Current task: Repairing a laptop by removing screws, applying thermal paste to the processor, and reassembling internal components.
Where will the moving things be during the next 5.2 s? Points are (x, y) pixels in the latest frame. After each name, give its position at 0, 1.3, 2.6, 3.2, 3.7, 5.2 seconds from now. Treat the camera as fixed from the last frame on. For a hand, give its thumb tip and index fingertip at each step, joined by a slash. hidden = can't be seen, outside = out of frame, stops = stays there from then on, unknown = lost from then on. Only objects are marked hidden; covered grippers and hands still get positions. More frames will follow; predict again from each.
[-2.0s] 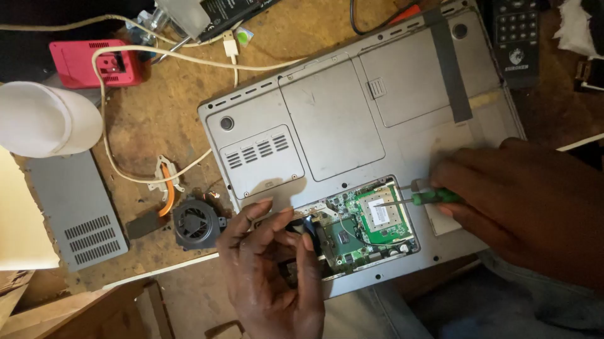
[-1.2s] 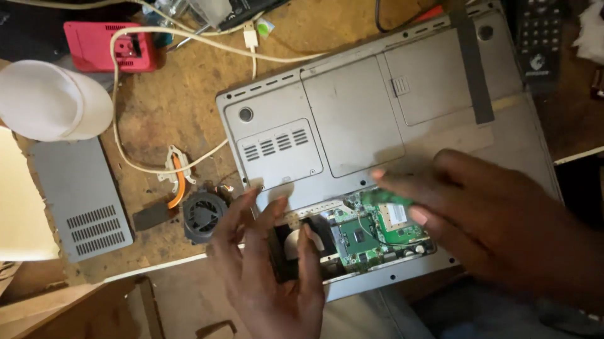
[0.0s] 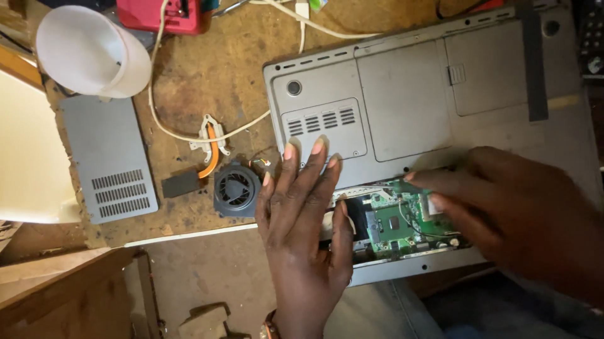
green-handled screwdriver: (425, 186) (421, 185) (427, 186) (427, 181) (444, 186) (466, 182)
left hand: (339, 205)/(341, 163) (337, 206)/(338, 165) (337, 205)/(315, 154) (339, 206)/(318, 153) (338, 207)/(318, 155) (348, 206)/(330, 156)
right hand: (443, 205)/(415, 175) (448, 200)/(419, 170) (442, 208)/(413, 173) (447, 202)/(416, 169) (458, 202)/(422, 171) (484, 201)/(447, 169)

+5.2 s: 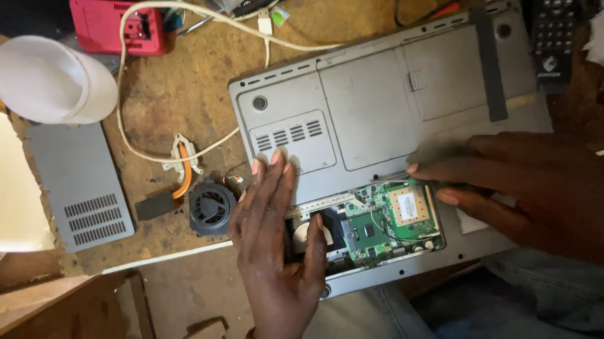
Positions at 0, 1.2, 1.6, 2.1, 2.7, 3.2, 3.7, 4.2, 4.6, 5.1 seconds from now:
green-handled screwdriver: (434, 181) (419, 188) (496, 144) (502, 169) (470, 150) (419, 184) (425, 192) stops
left hand: (313, 215)/(290, 166) (369, 244)/(361, 244) (367, 239)/(344, 259) (370, 239)/(354, 259) (376, 237)/(356, 257) (377, 234)/(359, 256) (372, 231)/(360, 247) stops
right hand: (451, 199)/(415, 169) (435, 206)/(399, 181) (492, 157)/(459, 120) (491, 182)/(468, 158) (450, 171)/(439, 176) (420, 214)/(442, 213) (425, 228)/(462, 235) (426, 231)/(457, 234) (425, 231)/(463, 239) (423, 230)/(466, 231)

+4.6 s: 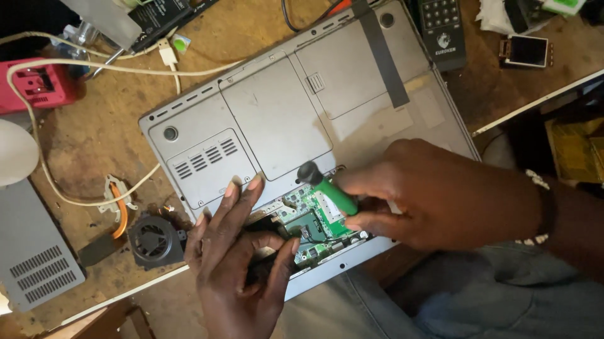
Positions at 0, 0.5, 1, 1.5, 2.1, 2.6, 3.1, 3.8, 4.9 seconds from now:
green-handled screwdriver: (336, 196) (335, 196) (334, 199) (336, 199) (336, 207) (338, 206) (333, 191) (352, 163) (386, 169)
right hand: (341, 230)/(379, 230) (340, 228)/(379, 222) (342, 231)/(381, 222) (340, 223)/(368, 224) (340, 238)/(370, 238) (339, 229)/(377, 226) (336, 212)/(380, 216) (340, 184)/(341, 182) (343, 187)/(335, 187)

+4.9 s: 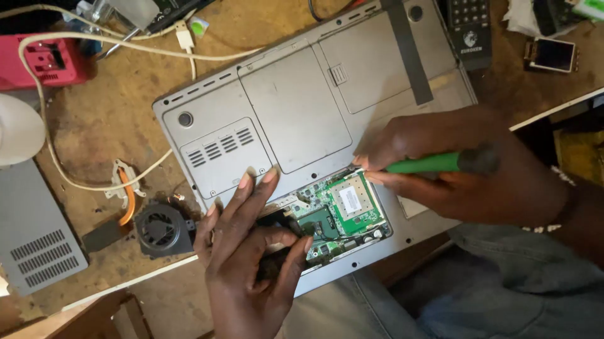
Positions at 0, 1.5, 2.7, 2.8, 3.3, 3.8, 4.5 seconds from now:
green-handled screwdriver: (420, 165) (360, 245) (340, 256) (331, 266) (330, 303) (324, 311) (334, 311)
left hand: (308, 234)/(293, 257) (91, 305)/(183, 207) (101, 299)/(191, 203) (101, 299)/(191, 204) (87, 303)/(183, 205) (83, 303)/(181, 207) (88, 300)/(182, 205)
right hand: (372, 181)/(364, 181) (335, 263)/(311, 259) (312, 275)/(292, 275) (306, 289)/(284, 278) (312, 312)/(279, 299) (297, 313)/(267, 307) (313, 321)/(284, 310)

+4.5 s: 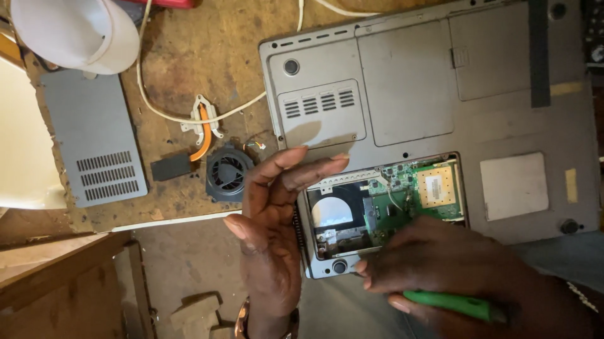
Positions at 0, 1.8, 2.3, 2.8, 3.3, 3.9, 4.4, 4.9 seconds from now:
green-handled screwdriver: (420, 298) hidden (485, 338) (444, 310) (440, 315) (435, 318) (405, 329) (400, 328)
left hand: (232, 224)/(301, 157) (283, 243)/(308, 170) (380, 304)/(365, 286) (368, 296)/(355, 286) (363, 297)/(352, 287) (364, 299)/(353, 288) (352, 300)/(342, 298) (347, 302)/(335, 293)

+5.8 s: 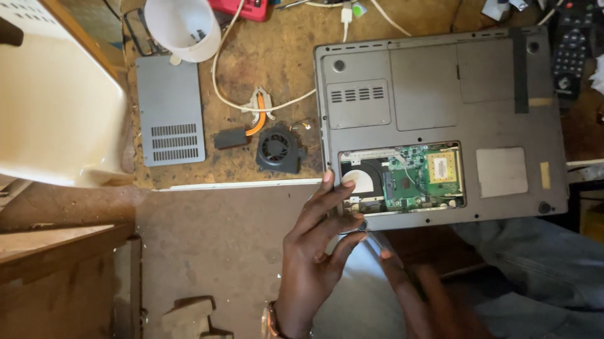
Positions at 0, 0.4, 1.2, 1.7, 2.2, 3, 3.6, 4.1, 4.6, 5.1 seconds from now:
green-handled screwdriver: (379, 250) (380, 241) (383, 237) (375, 239) (370, 240) (409, 263) (410, 242) (385, 266) (354, 258) (346, 256)
small round black rubber foot: (362, 225) (362, 225) (362, 225) (362, 225) (362, 225) (368, 220) (350, 221) (318, 228) (323, 241) hidden
left hand: (363, 231)/(362, 222) (363, 228)/(366, 222) (366, 227)/(370, 217) (361, 224)/(363, 221) (361, 226)/(363, 222) (371, 225)/(379, 216) (355, 221)/(358, 219) (329, 228)/(320, 231) (333, 229)/(328, 225) (312, 219)/(322, 234)
right hand: (393, 301)/(385, 252) (381, 328)/(377, 238) (412, 293)/(371, 244) (388, 281)/(378, 248) (378, 274)/(375, 245) (396, 255)/(398, 226) (402, 243)/(404, 217) (381, 267)/(370, 245) (372, 281)/(354, 262) (367, 280)/(348, 262)

